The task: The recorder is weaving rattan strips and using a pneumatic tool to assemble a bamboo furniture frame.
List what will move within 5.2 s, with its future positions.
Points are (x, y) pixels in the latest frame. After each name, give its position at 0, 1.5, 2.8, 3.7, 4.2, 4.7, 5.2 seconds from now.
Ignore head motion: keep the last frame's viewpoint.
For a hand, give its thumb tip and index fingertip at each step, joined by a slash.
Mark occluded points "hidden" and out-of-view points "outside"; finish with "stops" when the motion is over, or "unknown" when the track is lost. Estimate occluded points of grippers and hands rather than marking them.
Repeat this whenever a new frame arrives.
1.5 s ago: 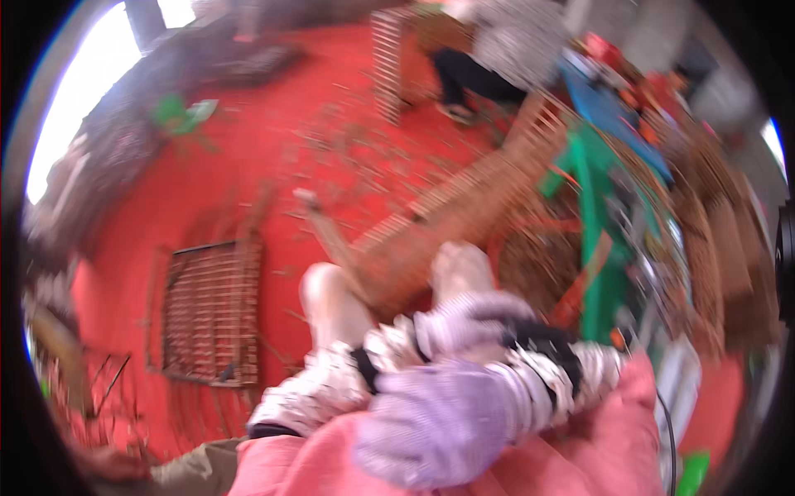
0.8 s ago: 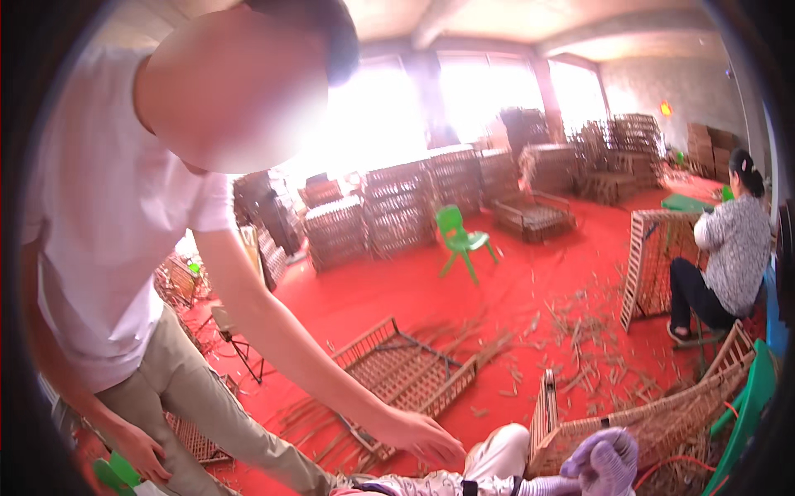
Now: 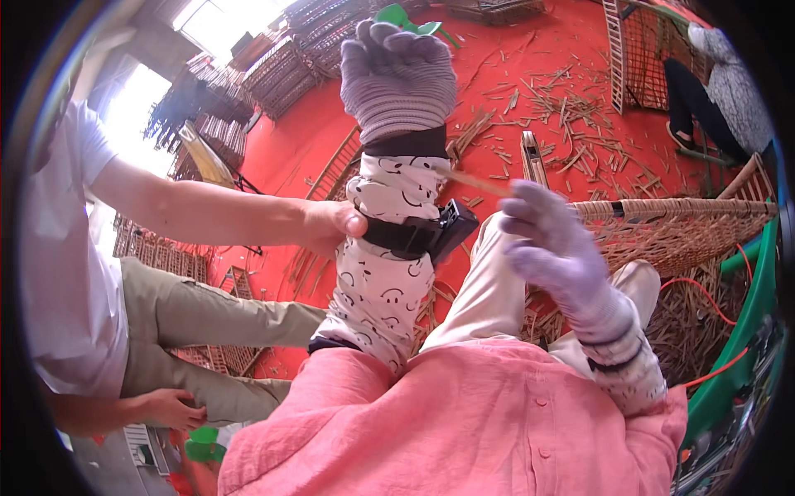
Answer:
left hand: (346, 65)/(369, 56) (582, 403)/(598, 389) (642, 333)/(664, 311) unknown
right hand: (515, 255)/(519, 187) (730, 298)/(735, 265) (711, 89)/(704, 104) (584, 303)/(584, 295) (550, 320)/(552, 312) (547, 327)/(547, 323) (537, 331)/(538, 323)

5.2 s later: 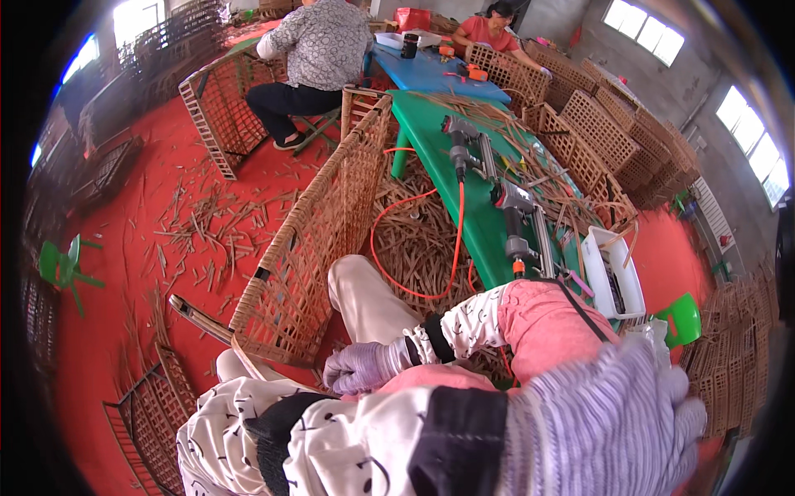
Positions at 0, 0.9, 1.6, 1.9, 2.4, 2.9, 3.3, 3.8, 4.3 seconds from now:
left hand: (519, 309)/(550, 295) (566, 229)/(599, 218) (635, 312)/(659, 290) (582, 305)/(606, 287) (600, 348)/(636, 333) (435, 265)/(448, 243) (448, 328)/(439, 274) (441, 314)/(450, 290) (289, 377)/(273, 371)
right hand: (334, 390)/(328, 385) (303, 378)/(292, 369) (698, 436)/(701, 393) (629, 447)/(635, 415) (617, 478)/(624, 442) (474, 280)/(466, 284) (412, 155)/(393, 157) (359, 201)/(359, 193) (307, 279)/(297, 256)

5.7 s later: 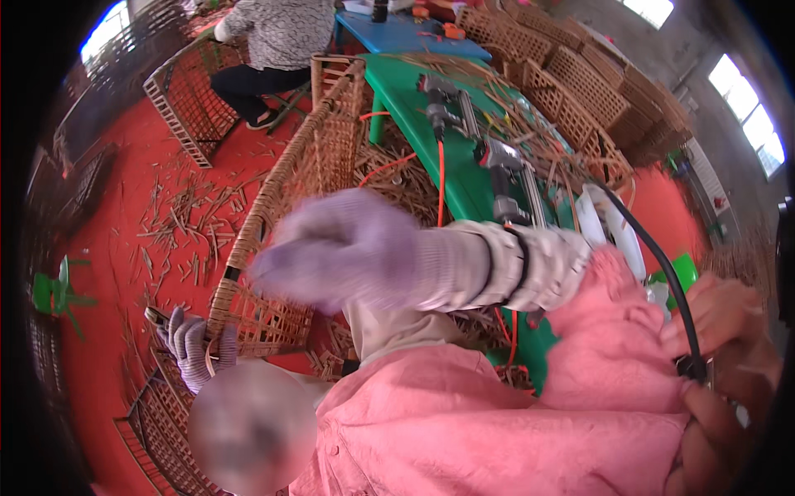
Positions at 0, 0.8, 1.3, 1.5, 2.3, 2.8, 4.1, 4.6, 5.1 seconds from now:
woven rattan lattice panel with frame: (298, 192) (279, 243) (277, 249) (271, 252) (295, 231) (300, 229) (251, 309) (251, 309) (268, 262)
pink-handled cutters: (563, 254) (563, 254) (563, 254) (563, 254) (563, 254) (574, 268) (169, 369) hidden hidden
flat tan rattan strip: (209, 357) (296, 381) (273, 395) (245, 387) (166, 389) (160, 389) (153, 270) (253, 376) hidden
left hand: (217, 323)/(204, 317) (247, 321)/(217, 319) (238, 329)/(207, 315) (227, 330)/(194, 307) (193, 331)/(184, 311) (184, 333)/(179, 314) (177, 286)/(178, 294) (256, 375)/(250, 381) (227, 336)/(188, 302)
right hand: (276, 274)/(324, 293) (317, 300)/(316, 288) (322, 297)/(314, 284) (326, 296)/(320, 286) (479, 215)/(486, 203) (567, 266)/(579, 243) (250, 278)/(195, 273) (452, 194)/(449, 146) (451, 212)/(451, 183)

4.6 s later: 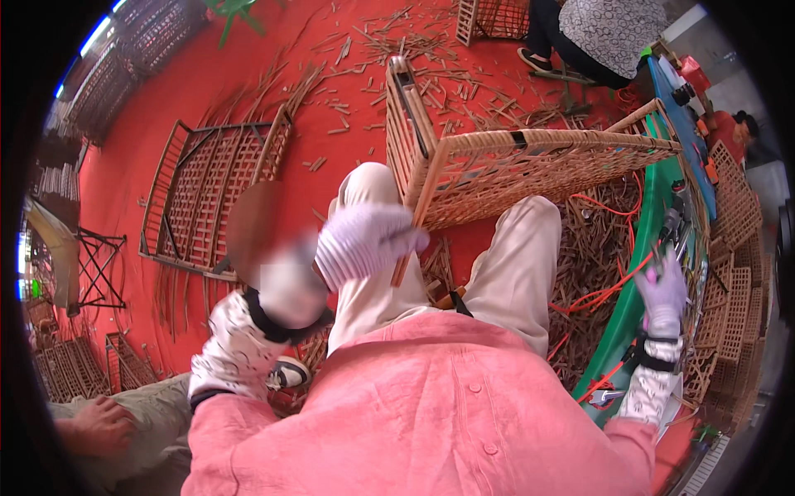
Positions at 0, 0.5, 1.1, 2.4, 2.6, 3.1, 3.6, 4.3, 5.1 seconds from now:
woven rattan lattice panel with frame: (528, 174) (536, 179) (508, 145) (404, 79) (408, 81) (393, 95) (352, 187) (354, 203) (325, 123)
left hand: (421, 239)/(402, 237) (446, 186)/(453, 121) (405, 76)/(394, 72) (346, 106)/(320, 83) (419, 124)/(393, 127) (520, 184)/(485, 190) (507, 384)/(481, 376) outside outside
right hand: (639, 277)/(667, 248) (626, 287)/(645, 270) (591, 283)/(607, 268) (539, 297)/(552, 281) (537, 289)/(549, 270) (533, 289)/(540, 264) (527, 269)/(530, 243) (497, 271)/(496, 245) (485, 268)/(485, 246)

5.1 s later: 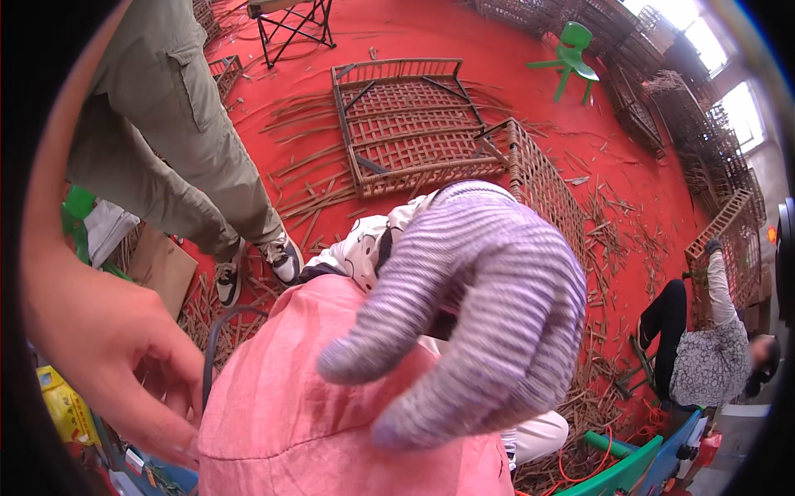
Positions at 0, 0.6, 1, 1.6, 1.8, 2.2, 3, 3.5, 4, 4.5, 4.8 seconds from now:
woven rattan lattice panel with frame: (547, 205) (570, 255) (554, 273) (555, 281) (549, 295) (543, 300) (552, 308) (550, 307) (553, 306) (553, 298) (546, 283)
left hand: (185, 450)/(189, 433) outside (527, 241)/(538, 232) (497, 282)/(518, 270) (479, 302)/(496, 283) (483, 383)/(505, 370) (500, 402)/(522, 389) (502, 404)/(518, 402) (500, 403)/(511, 395) (499, 345)/(522, 331) (493, 347)/(509, 337)
right hand: (504, 386)/(513, 377) (506, 385)/(514, 376) (498, 381)/(511, 367) (488, 381)/(513, 380) (480, 399)/(500, 404) (475, 402)/(482, 401) (501, 407)/(501, 401) (491, 405)/(496, 412) (515, 417)/(514, 417) (497, 407)/(516, 405) (495, 412)/(509, 407)

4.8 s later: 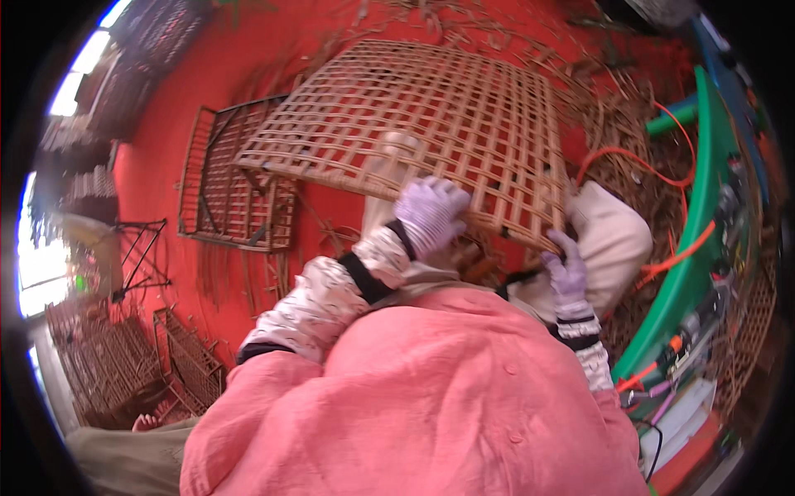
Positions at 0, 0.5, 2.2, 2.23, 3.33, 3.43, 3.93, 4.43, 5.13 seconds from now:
woven rattan lattice panel with frame: (422, 124) (413, 129) (409, 128) (411, 128) (433, 116) (449, 120) (410, 129) (444, 120) (425, 112)
left hand: (461, 229)/(461, 203) (388, 200)/(388, 172) (249, 156)/(263, 175) (249, 156)/(263, 175) (261, 170)/(259, 169) (264, 169)/(260, 167) (274, 177)/(259, 186) (249, 173)/(247, 184) (321, 110)/(323, 109)
right hand: (544, 254)/(551, 235) (569, 241)/(577, 226) (610, 232)/(616, 216) (610, 232)/(616, 216) (594, 224)/(601, 207) (594, 222)/(604, 204) (597, 224)/(606, 206) (584, 216)/(594, 199) (484, 278)/(500, 208)

